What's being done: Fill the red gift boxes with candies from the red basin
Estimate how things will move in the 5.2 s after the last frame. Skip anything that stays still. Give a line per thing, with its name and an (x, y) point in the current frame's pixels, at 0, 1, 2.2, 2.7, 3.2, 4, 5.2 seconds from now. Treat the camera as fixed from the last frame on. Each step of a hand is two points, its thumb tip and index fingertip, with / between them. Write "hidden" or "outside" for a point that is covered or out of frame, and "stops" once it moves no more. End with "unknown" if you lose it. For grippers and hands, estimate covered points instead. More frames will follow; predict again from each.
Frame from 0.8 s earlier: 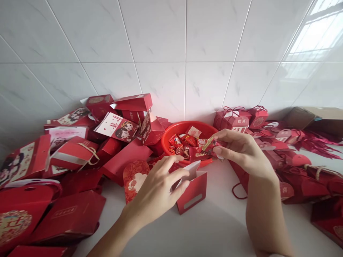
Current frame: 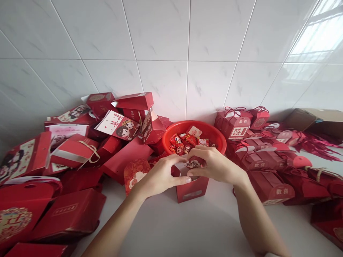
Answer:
plain red gift box with window: (192, 186) (189, 171) (308, 111) (302, 130) (298, 141) stops
plain red gift box with window: (128, 158) (128, 158) (128, 158) (128, 158) (128, 158) (128, 162) (118, 134)
orange-red rounded gift box with cream emblem: (136, 177) (136, 177) (136, 177) (136, 177) (136, 177) (141, 190) (126, 174)
bunch of red and gold wrapped candies: (194, 163) (190, 187) hidden hidden hidden hidden hidden
left hand: (190, 178)/(191, 161) (180, 148)/(179, 138) (175, 148)/(181, 146) (114, 139)/(113, 131) (129, 141)/(130, 137) (130, 159)/(127, 152) (85, 133)/(82, 128)
right hand: (188, 171)/(186, 163) (200, 154)/(193, 140) outside/(338, 92) unknown

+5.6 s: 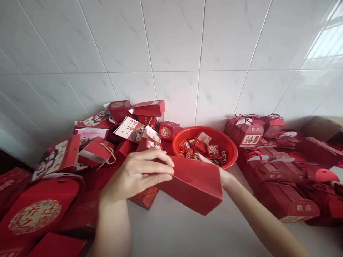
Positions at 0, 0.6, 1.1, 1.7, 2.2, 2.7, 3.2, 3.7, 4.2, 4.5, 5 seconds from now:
plain red gift box with window: (190, 184) (186, 199) (182, 204) (202, 205) stops
bunch of red and white wrapped candies: hidden hidden hidden hidden hidden (210, 146) (216, 138) (210, 137) (211, 138) (213, 138) (215, 138)
left hand: (170, 174)/(175, 177) (193, 164)/(200, 156) (186, 184)/(187, 175) (203, 176)/(195, 185) (203, 164)/(203, 163) (207, 166)/(206, 157) (207, 147)/(205, 147) (208, 133)/(209, 135) (207, 142)/(208, 129) (208, 141)/(209, 134) (209, 132)/(210, 137)
right hand: (194, 153)/(179, 168) (201, 187)/(202, 150) (193, 189)/(193, 187) (212, 156)/(216, 166) (209, 166)/(204, 154) (208, 148)/(208, 149) (218, 135)/(217, 136) (214, 139)/(212, 138) (213, 144)/(214, 137) (213, 144)/(217, 138) (216, 141)/(217, 136)

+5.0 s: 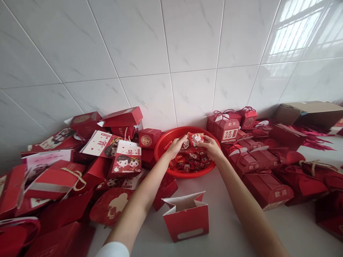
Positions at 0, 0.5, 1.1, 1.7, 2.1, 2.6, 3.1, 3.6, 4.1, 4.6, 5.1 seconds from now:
left hand: (189, 135)/(191, 140) (189, 136)/(194, 134) (186, 161)/(184, 159) (181, 169)/(184, 162) (187, 146)/(185, 142) (185, 152)/(181, 135) (180, 152)/(178, 141) (184, 154)/(181, 143) (184, 155)/(182, 144) (182, 156)/(181, 146) (176, 150)/(176, 138)

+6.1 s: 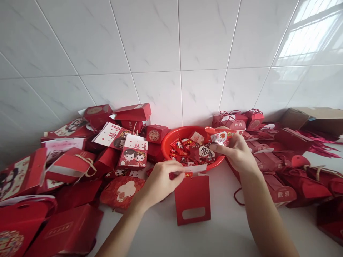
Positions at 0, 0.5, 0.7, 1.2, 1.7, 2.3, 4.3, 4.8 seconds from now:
plain red gift box with window: (192, 198) (195, 186) (195, 186) (196, 187) (196, 188) (195, 184) hidden hidden
bunch of red and white wrapped candies: (214, 143) (205, 158) (202, 153) (192, 169) (194, 181) (196, 196) hidden hidden
left hand: (184, 172)/(189, 173) (192, 177)/(192, 161) (193, 178)/(192, 162) (192, 183)/(193, 163) (193, 186)/(192, 163) (187, 170)/(191, 155) (168, 165)/(171, 164) (147, 163)/(149, 162)
right hand: (209, 146)/(210, 136) (202, 163)/(196, 154) (197, 162)/(190, 151) (193, 178)/(188, 168) (194, 182)/(186, 174) (201, 168)/(193, 149) unknown

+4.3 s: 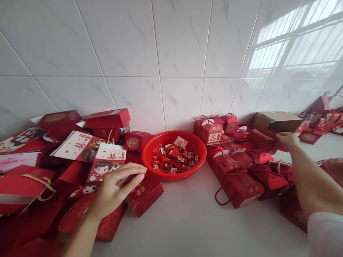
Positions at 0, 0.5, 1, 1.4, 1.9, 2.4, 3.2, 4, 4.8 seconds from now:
dark red floral gift box with gold characters: (145, 193) (145, 193) (145, 193) (147, 195) (160, 230) (164, 249) (158, 218) stops
left hand: (143, 176)/(147, 175) (119, 177)/(122, 175) (104, 184)/(110, 177) (150, 197)/(145, 184) (146, 204)/(147, 205) unknown

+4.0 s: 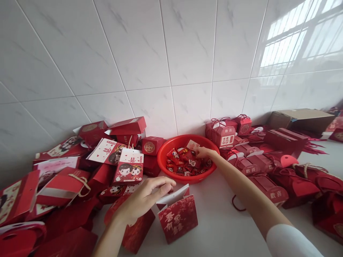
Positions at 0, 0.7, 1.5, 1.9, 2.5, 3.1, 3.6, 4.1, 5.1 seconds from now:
bunch of dark red wrapped candies: hidden hidden hidden hidden hidden (190, 163) (196, 152) (199, 149) (189, 153)
left hand: (171, 184)/(176, 187) (172, 185)/(177, 187) (172, 189)/(177, 187) (172, 189)/(178, 188) (172, 191)/(177, 189) (173, 190)/(177, 189) (189, 176)/(189, 178) (183, 176)/(188, 172) (186, 154)/(186, 152)
right hand: (193, 157)/(194, 155) (198, 165)/(196, 160) (195, 156)/(197, 155) (200, 169)/(197, 168) (197, 177)/(194, 174) (190, 162)/(188, 163) (194, 143)/(194, 148) (201, 142)/(199, 145) (190, 155)/(192, 151)

